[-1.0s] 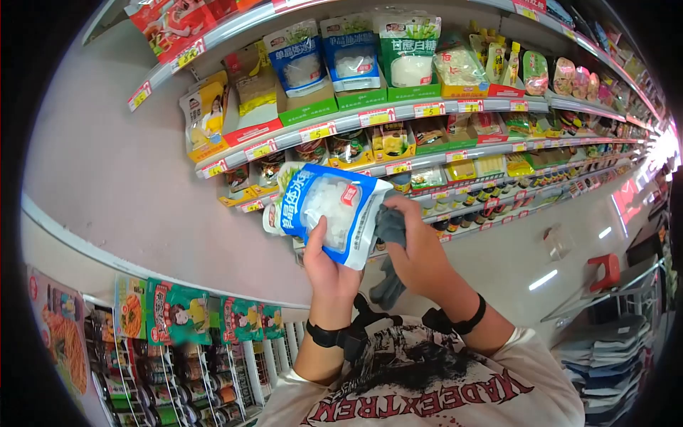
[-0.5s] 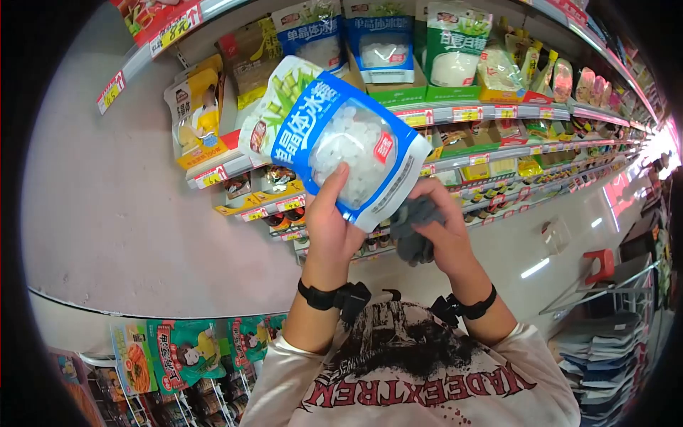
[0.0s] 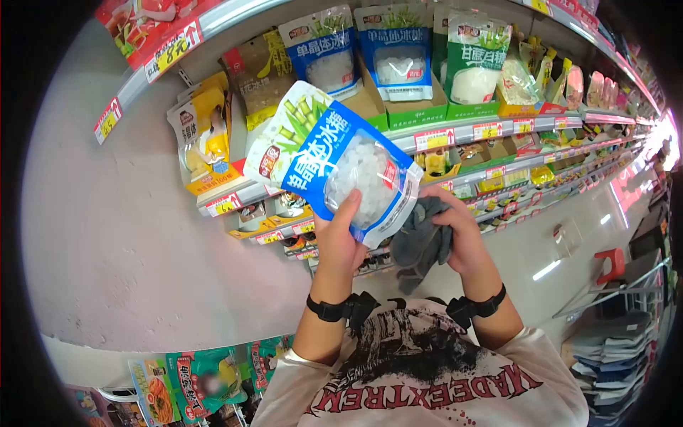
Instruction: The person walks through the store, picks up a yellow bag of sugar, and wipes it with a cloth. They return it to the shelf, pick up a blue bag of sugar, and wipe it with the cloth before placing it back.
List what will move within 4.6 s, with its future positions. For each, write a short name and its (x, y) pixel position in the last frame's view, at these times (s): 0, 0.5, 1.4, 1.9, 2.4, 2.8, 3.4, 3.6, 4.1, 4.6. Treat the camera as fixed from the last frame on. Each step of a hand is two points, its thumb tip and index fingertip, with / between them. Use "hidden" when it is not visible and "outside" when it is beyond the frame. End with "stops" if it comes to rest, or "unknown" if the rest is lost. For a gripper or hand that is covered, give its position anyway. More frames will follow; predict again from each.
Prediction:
blue bag of rock sugar: (334, 163) (456, 158) (521, 179) (525, 175) (521, 179) (509, 180) (519, 185) (495, 198) (338, 96) (326, 60)
dark gray cloth: (420, 241) (475, 197) (543, 239) (556, 195) (534, 207) (551, 205) (539, 210) (534, 212) (521, 217) (538, 217)
left hand: (354, 191)/(344, 164) (467, 185)/(441, 141) (521, 186)/(524, 183) (531, 187)/(534, 181) (521, 192)/(528, 180) (505, 190)/(512, 174) (507, 197)/(495, 180) (487, 204)/(484, 198) (313, 101)/(316, 99) (303, 68)/(302, 69)
right hand: (437, 220)/(422, 194) (455, 221)/(465, 155) (546, 189)/(539, 186) (553, 203)/(554, 172) (537, 193)/(528, 177) (559, 186)/(551, 175) (526, 200)/(517, 188) (509, 212)/(500, 196) (541, 192)/(531, 192) (569, 193)/(554, 195)

